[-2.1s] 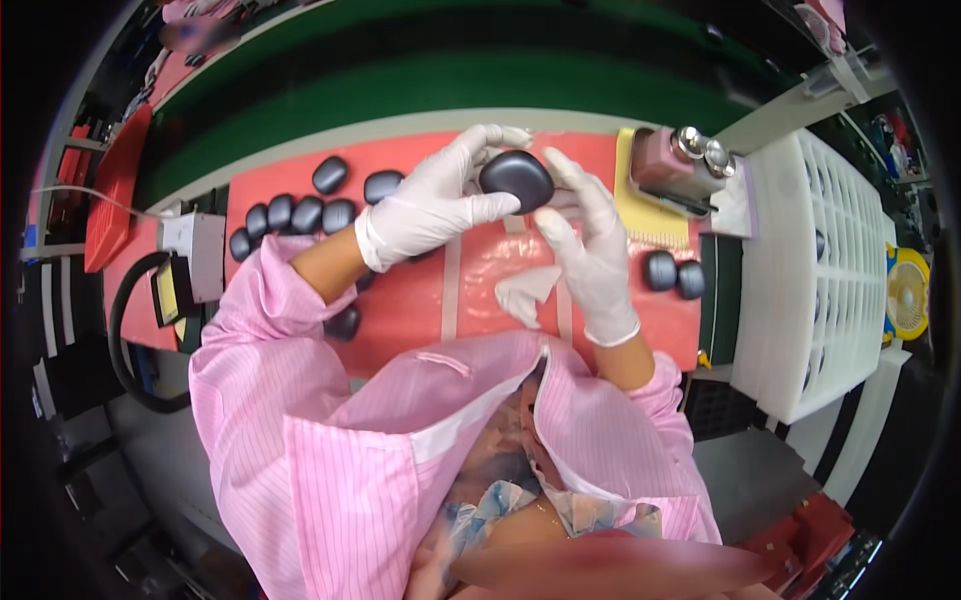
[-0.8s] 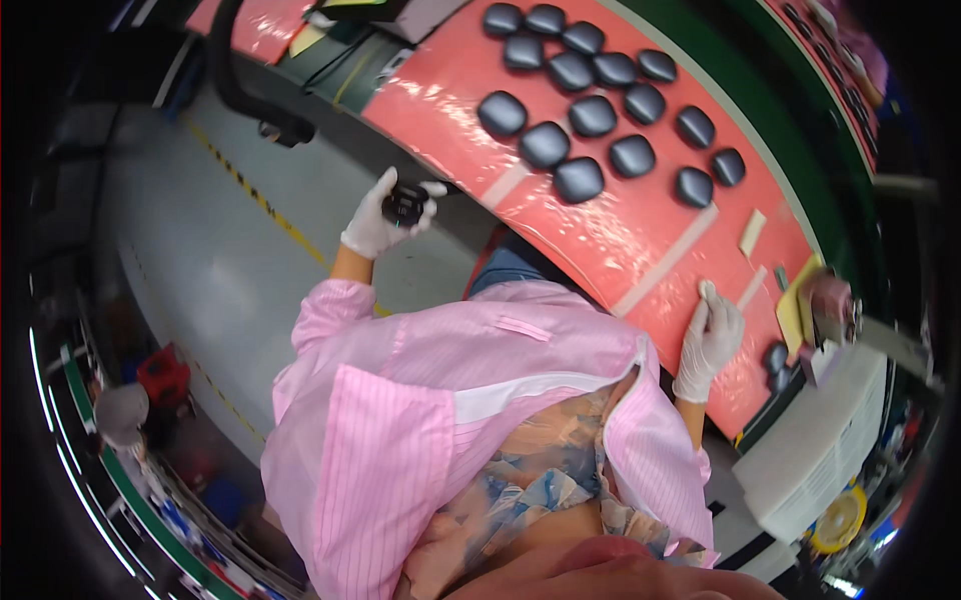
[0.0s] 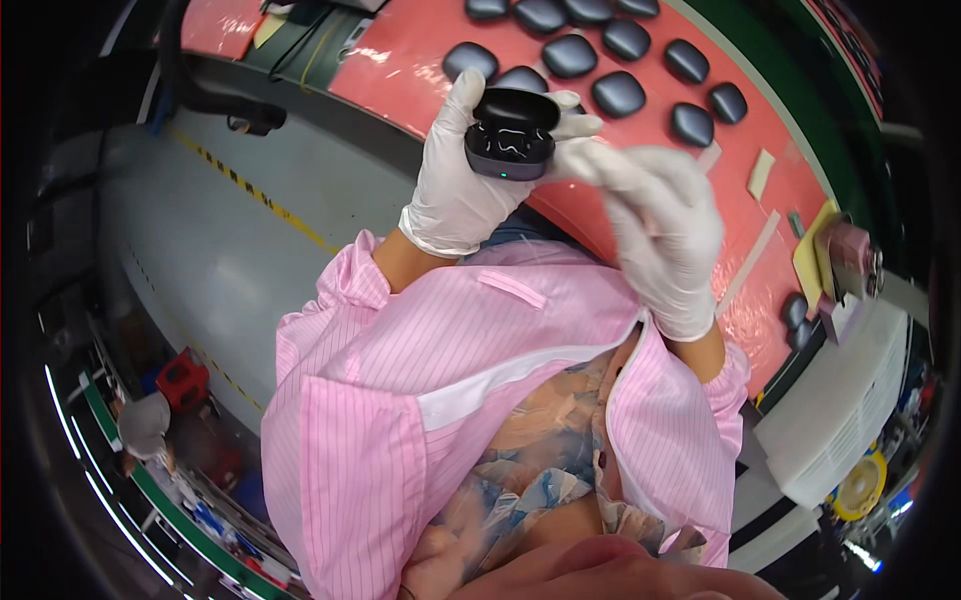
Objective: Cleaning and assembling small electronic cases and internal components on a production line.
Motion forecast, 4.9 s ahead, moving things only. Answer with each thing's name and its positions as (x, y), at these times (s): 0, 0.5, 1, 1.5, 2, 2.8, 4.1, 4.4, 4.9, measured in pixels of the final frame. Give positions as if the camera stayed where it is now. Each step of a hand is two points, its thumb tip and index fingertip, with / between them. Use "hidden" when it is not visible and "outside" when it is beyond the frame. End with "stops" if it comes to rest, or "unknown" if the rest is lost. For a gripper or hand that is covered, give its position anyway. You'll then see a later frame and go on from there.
dark grey earbud case: (510, 135) (626, 177) (650, 196) (653, 179) (661, 184) (660, 173) (660, 219) (651, 174) (674, 199)
white wiping cloth: (583, 159) (745, 204) (717, 220) (647, 255) (705, 210) (629, 218) (691, 189) (709, 219) (729, 241)
left hand: (450, 67)/(553, 93) (620, 103)/(687, 171) (660, 189)/(689, 166) (628, 127)/(697, 159) (624, 150)/(706, 156) (575, 145)/(692, 145) (662, 130)/(692, 206) (632, 104)/(676, 173) (671, 129)/(713, 196)
right hand: (618, 189)/(604, 157) (738, 226)/(756, 211) (709, 239)/(718, 225) (654, 273)/(646, 264) (693, 234)/(701, 210) (657, 241)/(651, 218) (703, 218)/(699, 193) (716, 232)/(713, 218) (730, 259)/(744, 237)

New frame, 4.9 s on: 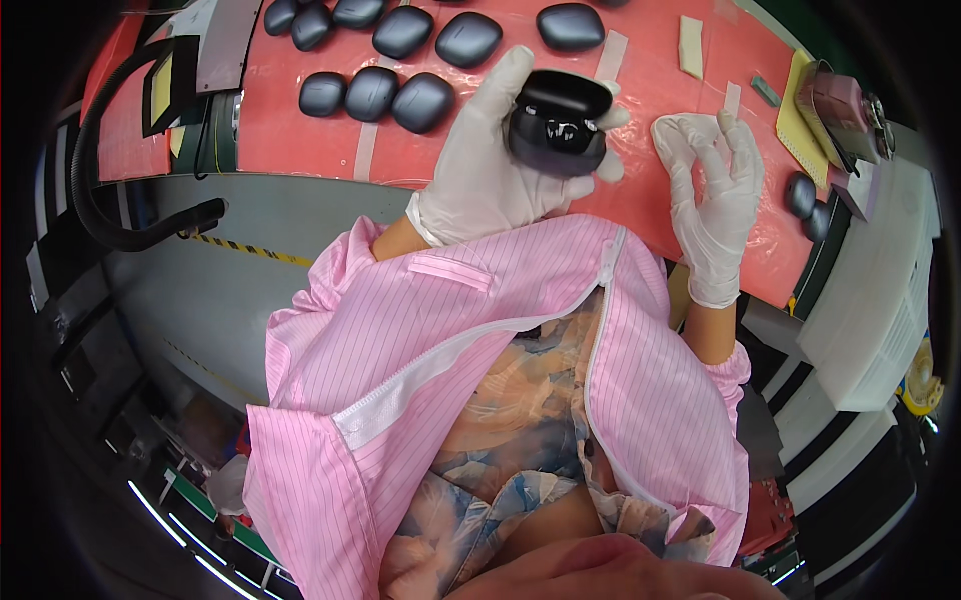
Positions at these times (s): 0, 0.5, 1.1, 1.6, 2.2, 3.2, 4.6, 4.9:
dark grey earbud case: (559, 123) (576, 164) (578, 167) (578, 154) (609, 146) (786, 162) stops
dark grey earbud case: hidden hidden hidden hidden hidden (726, 82) (269, 187) (262, 199)
white wiping cloth: (677, 136) (677, 137) (694, 141) (694, 141) (694, 141) (694, 141) (670, 140) (742, 135)
left hand: (497, 52)/(605, 97) (526, 86)/(649, 146) (546, 136)/(649, 152) (557, 134)/(627, 141) (624, 199)/(640, 75) (706, 108)/(718, 29) (247, 188)/(268, 173) (242, 192)/(252, 185)
right hand: (689, 157)/(693, 126) (677, 168)/(690, 135) (660, 184)/(684, 137) (590, 212)/(618, 124) (657, 185)/(715, 124) (741, 116)/(732, 73) (676, 157)/(667, 132) (746, 146)/(748, 127)

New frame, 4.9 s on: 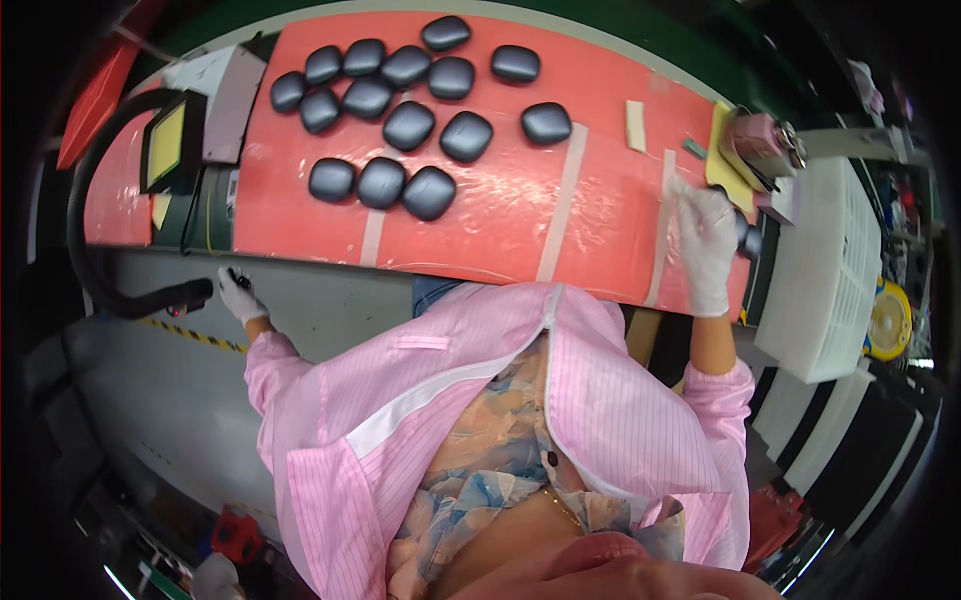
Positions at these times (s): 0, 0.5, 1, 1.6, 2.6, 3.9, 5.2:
dark grey earbud case: (239, 280) (289, 288) (525, 178) (546, 204) (559, 208) (551, 189) (539, 180)
white wiping cloth: (680, 190) (788, 136) (797, 136) (625, 178) (543, 245) (581, 196) (606, 202)
left hand: (217, 271)/(226, 266) (233, 283)/(305, 240) (462, 118)/(557, 140) (495, 138)/(581, 166) (525, 199)/(565, 165) (497, 138)/(560, 140) (485, 129)/(552, 154)
right hand: (684, 199)/(684, 183) (790, 141)/(792, 131) (796, 146)/(793, 129) (612, 211)/(607, 189) (554, 260)/(548, 248) (589, 219)/(575, 199) (615, 208)/(608, 191)

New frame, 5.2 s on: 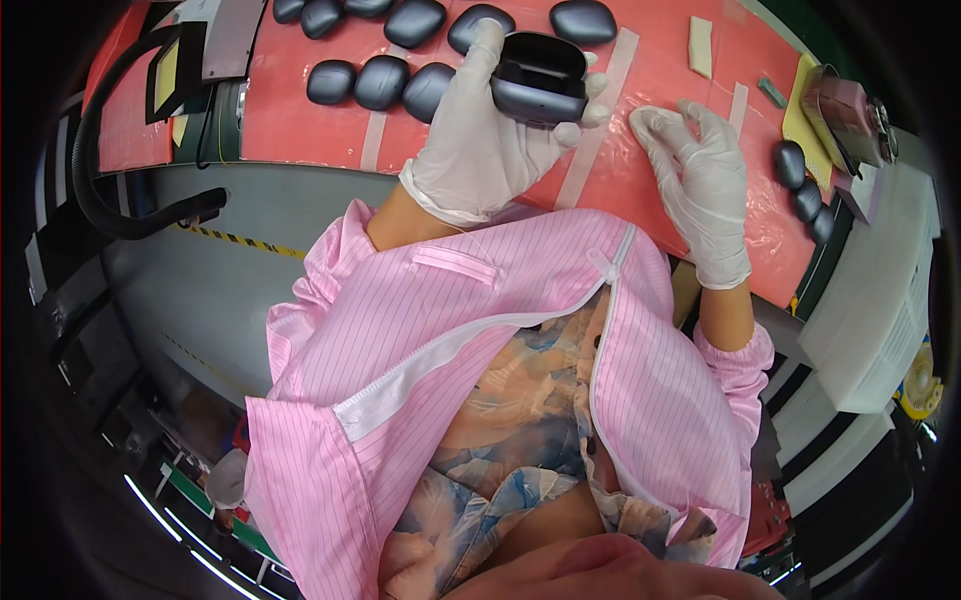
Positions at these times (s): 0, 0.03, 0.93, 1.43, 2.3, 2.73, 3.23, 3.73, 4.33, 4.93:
dark grey earbud case: (539, 79) (540, 80) (585, 141) (588, 152) (612, 142) (745, 123) (760, 133) stops
dark grey earbud case: (583, 21) (583, 21) (583, 21) (583, 21) (583, 21) (581, 25) (651, 69) (663, 126) (344, 223) (272, 199)
white wiping cloth: (649, 126) (651, 125) (666, 132) (666, 132) (666, 132) (666, 132) (666, 132) (658, 124) (650, 117) (665, 113)
left hand: (483, 24)/(576, 58) (484, 24)/(579, 57) (544, 80)/(661, 112) (562, 114)/(633, 139) (625, 194)/(638, 80) (582, 48)/outside (646, 82)/(645, 53) (645, 160)/(640, 113) (296, 227)/(388, 208) (235, 212)/(265, 167)
right hand: (660, 135)/(652, 114) (663, 135)/(655, 112) (670, 165)/(686, 119) (595, 196)/(615, 117) (634, 170)/(649, 120) (747, 125)/(764, 100) (683, 102)/(682, 62) (717, 129)/(693, 83) (650, 131)/(645, 113) (661, 137)/(653, 109)

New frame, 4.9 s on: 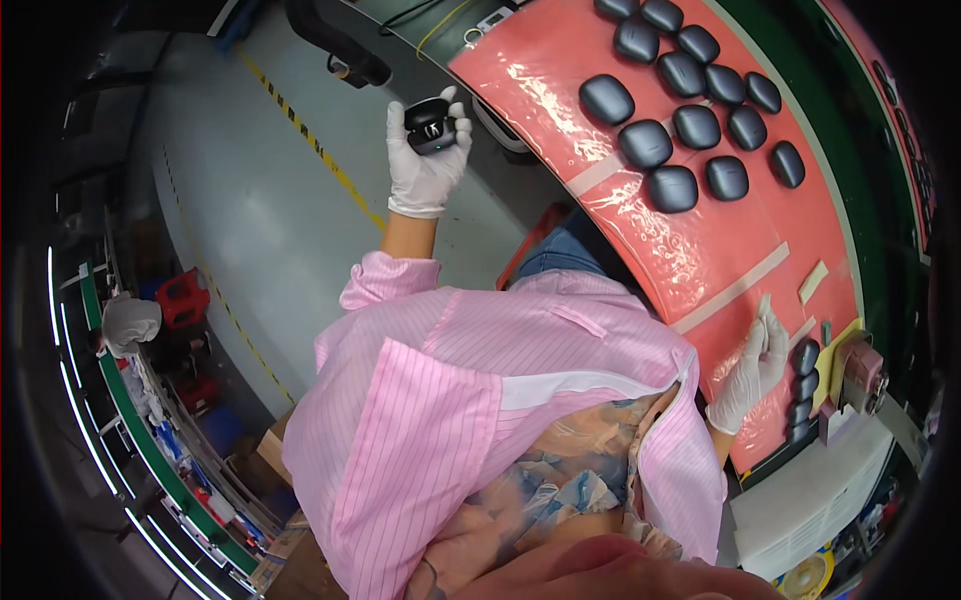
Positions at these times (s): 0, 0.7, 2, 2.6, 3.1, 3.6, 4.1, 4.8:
dark grey earbud case: (429, 126) (695, 245) (719, 270) (728, 274) (733, 274) (730, 263) (737, 272) (714, 246)
white wiping cloth: (764, 306) (772, 285) (757, 290) (730, 278) (745, 298) (689, 315) (728, 312) (719, 296)
left hand: (384, 105)/(449, 94) (699, 173)/(736, 252) (720, 247)/(744, 239) (723, 259)/(751, 241) (731, 251)/(757, 247) (723, 238)/(752, 237) (705, 240)/(762, 250) (699, 174)/(738, 227)
right hand: (755, 321)/(763, 302) (760, 308)/(788, 299) (738, 300)/(745, 283) (725, 300)/(739, 280) (740, 319)/(751, 300) (691, 329)/(691, 310) (725, 332)/(731, 320) (720, 315)/(723, 294)

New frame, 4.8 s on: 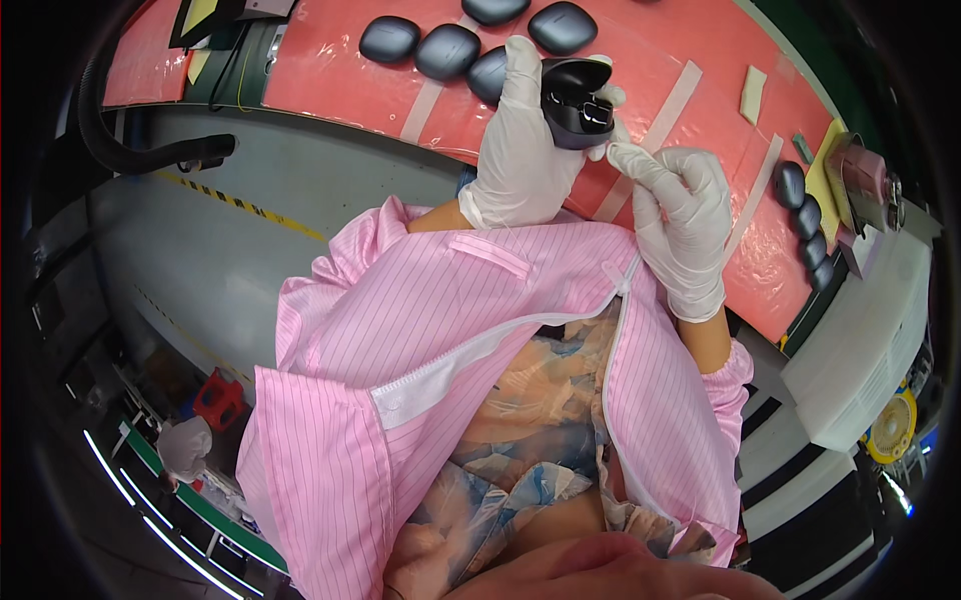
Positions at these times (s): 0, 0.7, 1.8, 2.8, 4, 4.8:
dark grey earbud case: (577, 103) (573, 111) (624, 169) (620, 147) (622, 135) (629, 127)
white wiping cloth: (628, 157) (679, 131) (688, 127) hidden (670, 150) (710, 158)
left hand: (501, 39)/(604, 68) (528, 45)/(599, 99) (547, 70)/(692, 161) (615, 116)/(669, 136) (600, 95)/(654, 122) (611, 81)/(669, 107)
right hand: (643, 179)/(623, 153) (695, 145)/(688, 130) (685, 175)/(703, 144) (649, 192)/(692, 124) (643, 177)/(640, 153) (732, 156)/(736, 135)

